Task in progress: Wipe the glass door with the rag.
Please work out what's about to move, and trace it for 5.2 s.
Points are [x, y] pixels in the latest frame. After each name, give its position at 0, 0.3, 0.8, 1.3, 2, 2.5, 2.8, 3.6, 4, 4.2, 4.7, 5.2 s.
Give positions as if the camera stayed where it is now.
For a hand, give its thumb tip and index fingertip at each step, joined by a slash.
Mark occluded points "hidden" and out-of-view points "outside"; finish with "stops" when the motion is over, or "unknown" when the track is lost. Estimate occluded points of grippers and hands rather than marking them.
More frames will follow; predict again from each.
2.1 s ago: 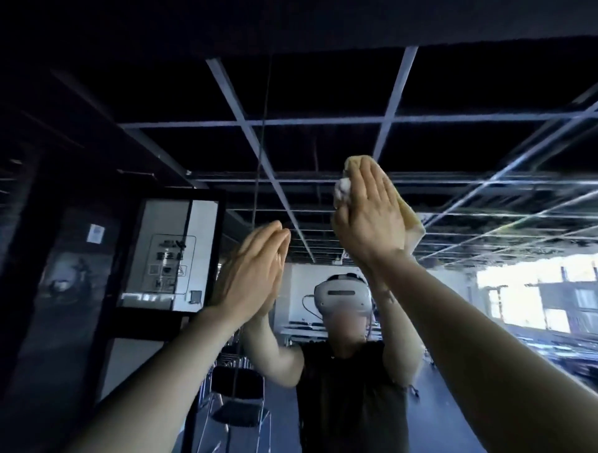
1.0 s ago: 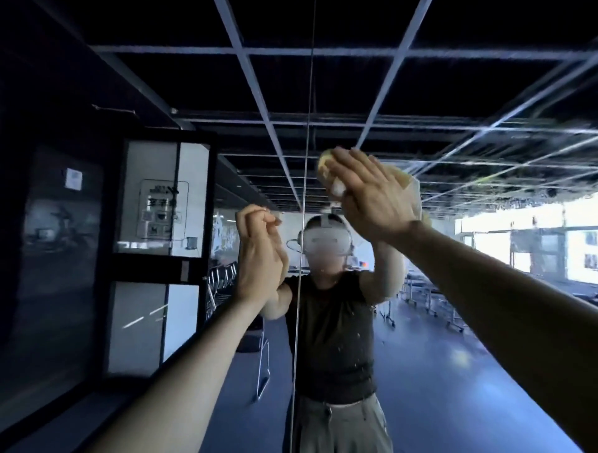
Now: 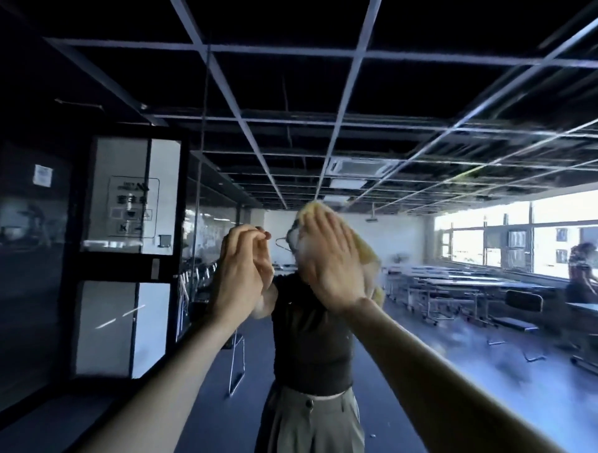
yellow rag: [340, 245] [394, 245] [475, 210] [551, 212] outside [564, 291] [546, 251] [532, 347] [429, 307] [396, 336] [325, 344] [271, 299]
left hand: [252, 259]/[264, 236] [304, 246]/[309, 233] [394, 230]/[401, 215] [507, 192]/[519, 165] [515, 198]/[507, 180] [496, 278]/[499, 257] [434, 281]/[448, 262] [402, 339]/[415, 319] [327, 338]/[354, 314] [286, 365]/[316, 336] [227, 380]/[254, 342] [175, 360]/[202, 332]
right hand: [306, 255]/[309, 213] [371, 252]/[365, 216] [465, 215]/[471, 176] [541, 222]/[538, 191] outside [555, 302]/[553, 270] [522, 249]/[532, 220] [519, 350]/[529, 319] [394, 312]/[396, 277] [369, 354]/[356, 316] [304, 369]/[279, 335] [245, 320]/[227, 287]

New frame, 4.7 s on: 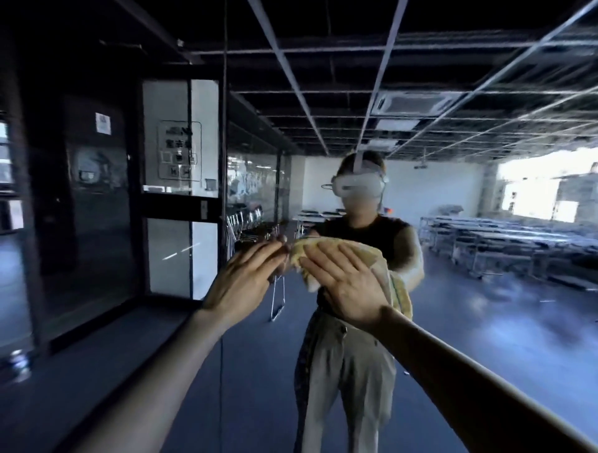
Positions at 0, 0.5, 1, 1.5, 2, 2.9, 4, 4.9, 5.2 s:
yellow rag: [349, 263] [299, 219] [259, 186] [239, 286] [258, 309] [336, 270] [405, 305] [426, 288] [470, 298]
left hand: [259, 286]/[282, 256] [214, 263]/[237, 245] [170, 276]/[191, 269] [198, 323]/[209, 305] [251, 303]/[239, 284] [330, 296]/[329, 255] [280, 343]/[310, 297] [338, 315]/[361, 267] [395, 332]/[418, 291]
right hand: [327, 283]/[306, 253] [274, 238]/[258, 207] [242, 203]/[225, 173] [232, 292]/[226, 272] [286, 337]/[275, 318] [332, 296]/[345, 266] [414, 324]/[404, 297] [422, 322]/[423, 285] [485, 321]/[476, 291]

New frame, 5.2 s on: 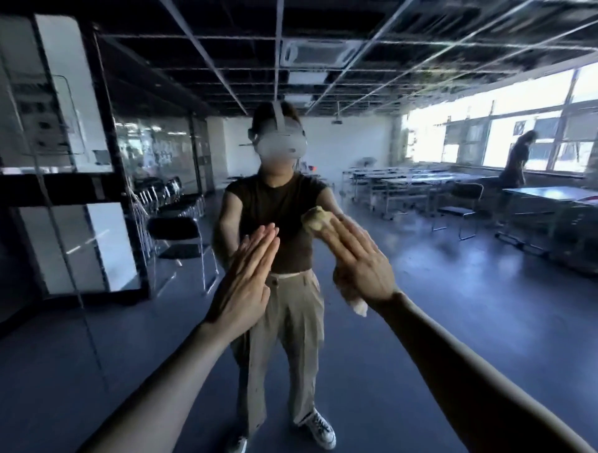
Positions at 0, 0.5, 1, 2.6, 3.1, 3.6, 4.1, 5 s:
yellow rag: [325, 232] [383, 172] [484, 181] outside outside [526, 152] [582, 234] [511, 169]
left hand: [258, 277]/[276, 233] [314, 246]/[335, 203] [367, 232]/[390, 194] [527, 116]/[530, 89] [545, 139]/[556, 111] [488, 183]/[510, 147] [474, 247]/[489, 220] [405, 238]/[423, 203]
right hand: [340, 249]/[326, 224] [375, 205]/[380, 166] [479, 194]/[506, 158] outside outside [520, 180]/[530, 150] [579, 247]/[583, 220] [489, 186]/[511, 158]

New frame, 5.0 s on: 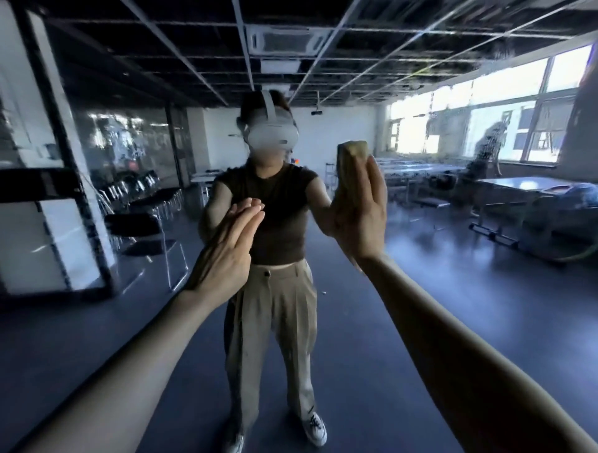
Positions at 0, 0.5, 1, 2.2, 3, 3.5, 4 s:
yellow rag: [351, 168] [283, 253] [326, 326] [197, 303] [62, 281] outside outside
left hand: [237, 244]/[257, 206] [255, 288]/[261, 254] [289, 297]/[290, 295] [111, 330]/[117, 317] outside outside outside
right hand: [333, 186]/[348, 156] [300, 279]/[281, 260] [342, 288]/[332, 293] [187, 316]/[180, 314] [40, 314]/[35, 303] outside outside

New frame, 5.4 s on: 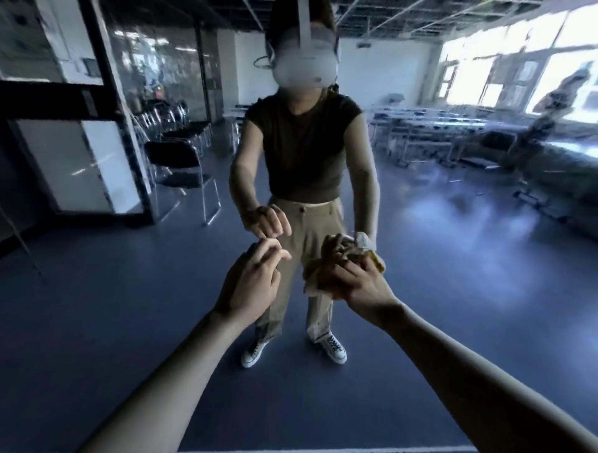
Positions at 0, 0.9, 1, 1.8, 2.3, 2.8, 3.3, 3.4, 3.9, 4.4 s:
yellow rag: [348, 262] [443, 235] [434, 242] [379, 294] [376, 312] [383, 312] [386, 300] [387, 292] [399, 279] [425, 276]
left hand: [269, 272]/[284, 260] [388, 242]/[401, 232] [388, 240]/[399, 231] [366, 304]/[370, 283] [365, 299]/[367, 290] [357, 275]/[370, 283] [380, 280]/[388, 258] [371, 284]/[368, 258] [371, 286]/[365, 257] [382, 289]/[376, 259]
right hand: [331, 278]/[317, 274] [425, 239]/[425, 227] [421, 251]/[420, 233] [375, 303]/[381, 282] [393, 318]/[397, 305] [423, 291]/[421, 305] [369, 302]/[380, 269] [376, 293]/[378, 264] [388, 278]/[385, 254] [415, 276]/[414, 251]

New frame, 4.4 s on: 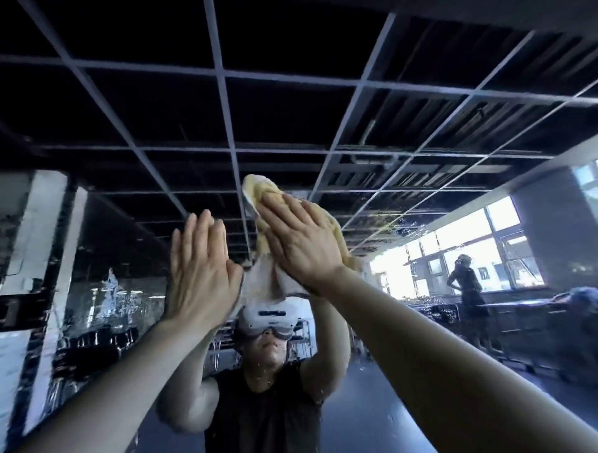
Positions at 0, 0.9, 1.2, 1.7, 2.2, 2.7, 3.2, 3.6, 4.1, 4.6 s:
yellow rag: [290, 243] [450, 306] [364, 305] [355, 358] [267, 331] [156, 311] [72, 299] [88, 291] outside outside
left hand: [231, 258]/[218, 221] [325, 281]/[317, 244] [324, 282]/[315, 252] [254, 339]/[261, 307] [178, 346]/[187, 310] [72, 343]/[94, 310] outside [54, 280]/[80, 264] outside outside
right hand: [268, 231]/[261, 207] [455, 284]/[459, 264] [342, 305]/[346, 270] [336, 347]/[348, 309] [235, 323]/[246, 280] [117, 311]/[107, 273] [28, 310]/[34, 253] [45, 324]/[89, 281] outside [18, 366]/outside

